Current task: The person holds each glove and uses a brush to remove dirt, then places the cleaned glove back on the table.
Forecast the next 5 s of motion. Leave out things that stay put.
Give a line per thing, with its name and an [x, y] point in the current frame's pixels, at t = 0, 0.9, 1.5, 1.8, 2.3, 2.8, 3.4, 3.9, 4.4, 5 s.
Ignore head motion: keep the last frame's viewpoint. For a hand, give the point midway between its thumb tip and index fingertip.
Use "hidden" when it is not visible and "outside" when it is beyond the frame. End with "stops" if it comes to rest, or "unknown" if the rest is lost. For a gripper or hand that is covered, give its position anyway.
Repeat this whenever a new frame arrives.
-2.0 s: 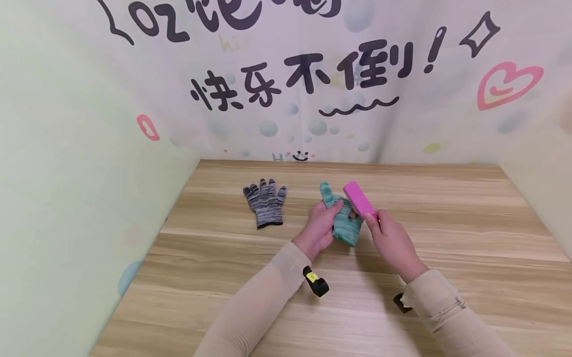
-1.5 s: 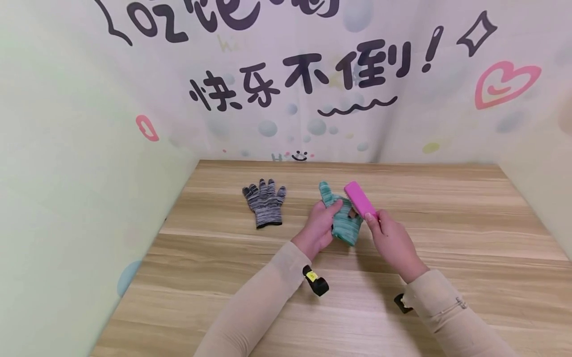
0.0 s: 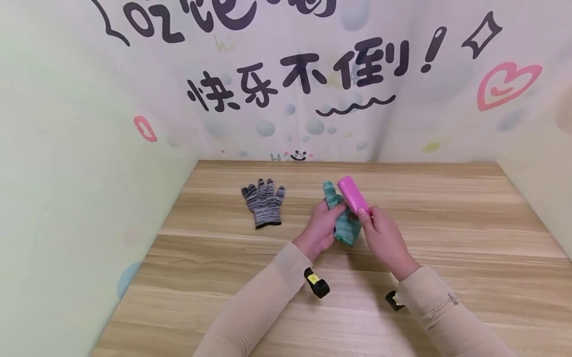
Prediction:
left hand: [346, 198] [338, 197] [336, 197] [335, 197] [331, 195] [345, 200] [346, 199] [343, 201] [338, 198] [336, 198]

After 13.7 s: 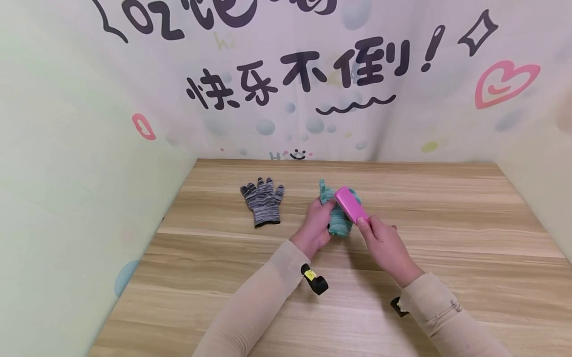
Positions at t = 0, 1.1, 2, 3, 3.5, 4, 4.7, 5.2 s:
right hand: [359, 224] [366, 220] [363, 220] [362, 223] [362, 223] [366, 223] [369, 224] [372, 222]

